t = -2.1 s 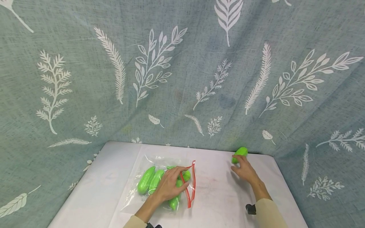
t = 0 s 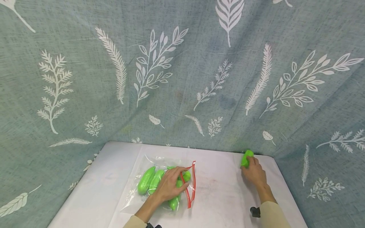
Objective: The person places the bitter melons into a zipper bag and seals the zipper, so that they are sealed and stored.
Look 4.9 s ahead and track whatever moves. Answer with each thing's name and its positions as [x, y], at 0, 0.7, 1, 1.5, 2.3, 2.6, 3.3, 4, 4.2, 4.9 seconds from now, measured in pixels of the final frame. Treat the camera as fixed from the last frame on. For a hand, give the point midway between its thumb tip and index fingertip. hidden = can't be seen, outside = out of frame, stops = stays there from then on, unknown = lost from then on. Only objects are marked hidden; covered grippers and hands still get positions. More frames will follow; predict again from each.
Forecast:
green bitter melon: [247, 158] [248, 159] [244, 158] [241, 161] [239, 161] [239, 162] [236, 161] [232, 161] [231, 161] [227, 162]
right hand: [238, 161] [239, 162] [237, 164] [239, 164] [237, 164] [237, 164] [234, 163] [230, 163] [229, 163] [225, 164]

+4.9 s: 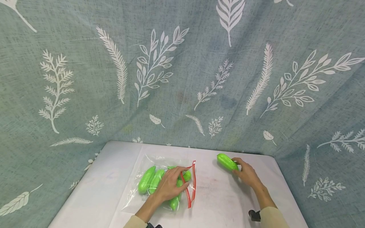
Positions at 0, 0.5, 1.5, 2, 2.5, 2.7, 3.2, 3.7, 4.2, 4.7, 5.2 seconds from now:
green bitter melon: [227, 162] [224, 164] [219, 167] [216, 168] [213, 170] [212, 172] [209, 175] [208, 176] [206, 177] [205, 179] [200, 185]
right hand: [226, 164] [222, 165] [217, 168] [215, 169] [212, 171] [210, 172] [207, 175] [207, 176] [206, 176] [205, 177] [199, 181]

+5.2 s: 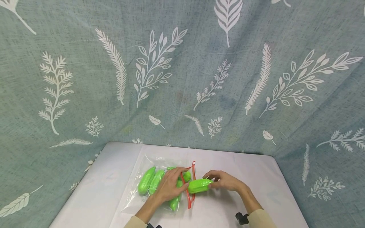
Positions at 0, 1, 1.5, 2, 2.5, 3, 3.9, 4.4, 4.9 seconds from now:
green bitter melon: [200, 186] [192, 190] [190, 190] [188, 190] [186, 190] [185, 190] [184, 190] stops
right hand: [199, 181] [191, 185] [189, 184] [188, 180] [187, 180] [186, 180] [184, 181] [184, 182] [190, 180]

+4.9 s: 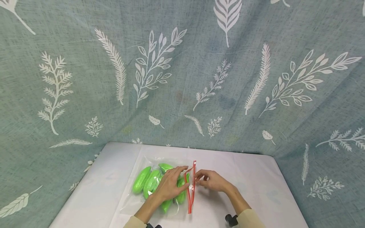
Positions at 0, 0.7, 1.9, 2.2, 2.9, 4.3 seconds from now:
left hand: [182, 175] [182, 169] [182, 162] [182, 163] [182, 161] [179, 161]
right hand: [190, 180] [192, 173] [188, 163] [188, 163] [183, 164] [181, 167]

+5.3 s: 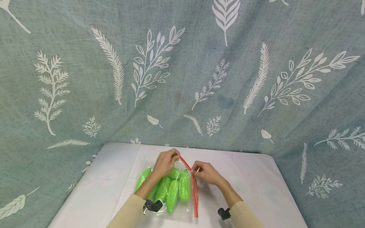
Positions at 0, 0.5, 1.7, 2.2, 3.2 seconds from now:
green bitter melon: [185, 186] [190, 183] [189, 175] stops
clear zipper bag with red seal, containing bitter melons: [165, 188] [171, 189] [175, 195] stops
left hand: [173, 157] [169, 155] [155, 155] stops
right hand: [185, 172] [189, 174] [203, 177] stops

